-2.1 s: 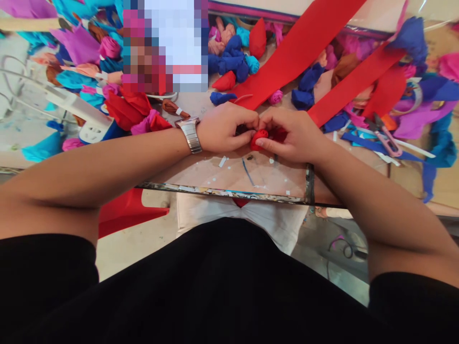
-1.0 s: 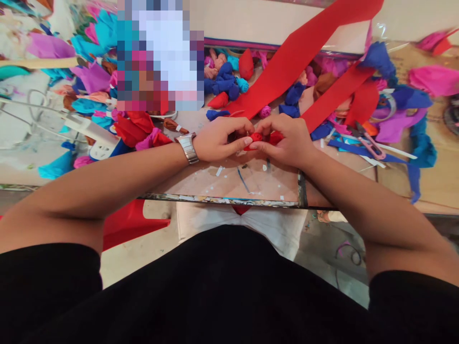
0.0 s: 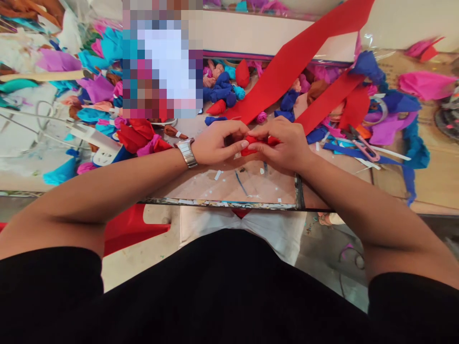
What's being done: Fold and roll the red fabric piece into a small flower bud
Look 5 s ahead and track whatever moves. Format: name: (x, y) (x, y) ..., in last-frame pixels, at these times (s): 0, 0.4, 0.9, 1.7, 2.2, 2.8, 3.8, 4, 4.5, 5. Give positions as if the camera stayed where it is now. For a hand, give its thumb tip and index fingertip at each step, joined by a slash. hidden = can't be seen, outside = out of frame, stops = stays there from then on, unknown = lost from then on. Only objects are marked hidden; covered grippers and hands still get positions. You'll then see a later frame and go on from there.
red fabric strip with rolled bud end: (250, 144) (248, 145) (248, 145) (247, 149) stops
left hand: (250, 145)/(250, 141) (248, 141)/(245, 142) (250, 147)/(245, 145) (250, 148)/(246, 147) (249, 146)/(245, 147) (249, 147)/(242, 149) (249, 152)/(241, 154) stops
right hand: (248, 149)/(249, 138) (250, 147)/(246, 136) (248, 151)/(247, 137) (249, 153)/(246, 140) (248, 153)/(245, 139) (248, 154)/(246, 140) (247, 155)/(247, 147) stops

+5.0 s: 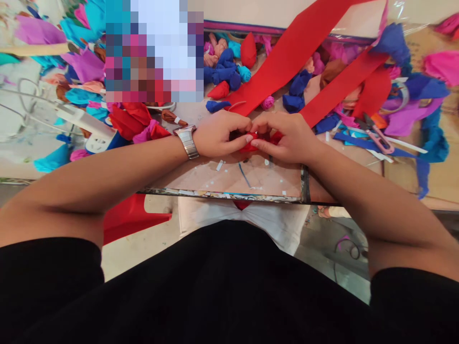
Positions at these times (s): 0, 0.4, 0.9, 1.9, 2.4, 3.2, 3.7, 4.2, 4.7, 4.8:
red fabric strip with rolled bud end: (252, 140) (252, 142) (252, 141) (252, 137) (254, 136) (253, 135) (256, 136) (257, 131) stops
left hand: (254, 140)/(243, 142) (253, 142)/(243, 143) (253, 143)/(244, 143) (257, 136)/(246, 139) (258, 137)/(249, 137) (258, 132)/(252, 134) (260, 136)/(250, 134) (258, 135)/(254, 129) (258, 129)/(254, 128) (259, 130)/(254, 129)
right hand: (252, 145)/(253, 135) (250, 147)/(252, 137) (251, 147)/(253, 137) (252, 143)/(251, 129) (252, 142)/(248, 128) (256, 138)/(250, 125) (257, 139)/(244, 128) (255, 140)/(250, 126) (257, 137)/(252, 125) (257, 137)/(252, 125)

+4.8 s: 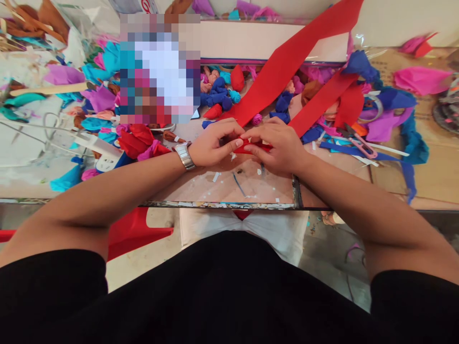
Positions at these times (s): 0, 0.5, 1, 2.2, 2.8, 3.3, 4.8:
red fabric strip with rolled bud end: (245, 146) (244, 152) (245, 155) (244, 157) stops
left hand: (246, 144)/(244, 143) (246, 152)/(241, 150) (247, 153)/(241, 153) stops
right hand: (245, 150)/(242, 140) (244, 155)/(241, 146) (245, 154)/(242, 148) (242, 159)/(242, 151) (242, 159)/(241, 151) (241, 160)/(242, 151) (247, 158)/(244, 151)

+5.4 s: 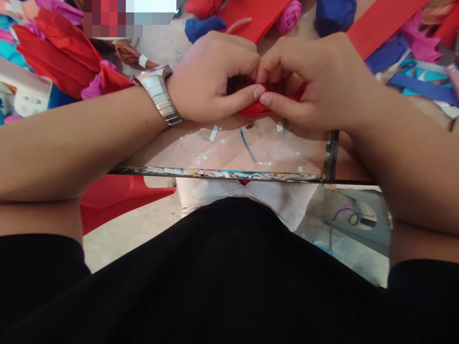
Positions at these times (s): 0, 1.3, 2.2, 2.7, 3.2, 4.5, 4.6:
red fabric strip with rolled bud end: (257, 105) (258, 105) (257, 106) (257, 98) (259, 90) (260, 96) (260, 97)
left hand: (270, 89)/(252, 90) (270, 91)/(252, 93) (268, 89)/(252, 93) (267, 82)/(254, 88) (264, 75)/(260, 81) (270, 81)/(248, 89) (269, 83)/(249, 90)
right hand: (267, 100)/(263, 86) (267, 99)/(262, 86) (267, 99)/(263, 87) (261, 96)/(262, 75) (259, 89)/(271, 78) (264, 94)/(257, 77) (263, 96)/(257, 78)

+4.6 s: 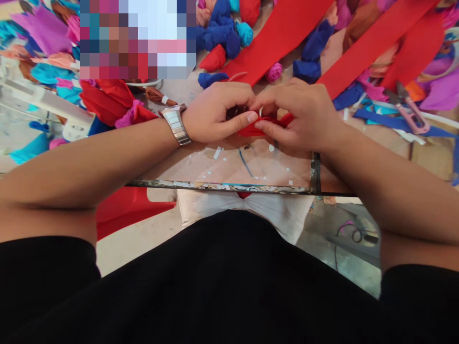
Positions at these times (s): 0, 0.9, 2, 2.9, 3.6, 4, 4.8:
red fabric strip with rolled bud end: (254, 127) (255, 125) (256, 119) (256, 118) (256, 118) (259, 125) (261, 127)
left hand: (259, 120)/(245, 121) (261, 118)/(251, 119) (259, 128)/(253, 119) (256, 139)/(263, 116) (258, 121)/(258, 118) (258, 126)/(246, 124) (259, 132)/(253, 128)

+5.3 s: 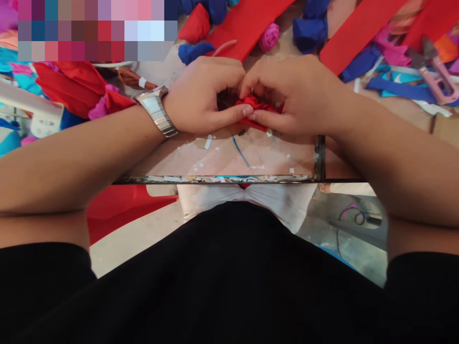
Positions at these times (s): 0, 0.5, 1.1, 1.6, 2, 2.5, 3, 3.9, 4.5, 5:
red fabric strip with rolled bud end: (255, 109) (253, 109) (251, 110) (251, 111) (251, 110) (252, 109) (248, 105) (250, 90) (256, 87) (261, 88)
left hand: (252, 115)/(240, 109) (256, 111)/(235, 106) (255, 109)/(239, 101) (252, 110)/(239, 102) (255, 111)/(240, 101) (250, 104)/(235, 104) (251, 105)/(241, 104) (249, 104)/(237, 104) (238, 98)/(240, 103) (249, 95)/(242, 106)
right hand: (245, 117)/(245, 98) (250, 115)/(245, 98) (249, 116)/(246, 98) (248, 115)/(240, 100) (247, 118)/(245, 99) (248, 117)/(245, 97) (245, 114)/(247, 91) (249, 97)/(251, 77) (249, 101)/(263, 78) (251, 110)/(264, 86)

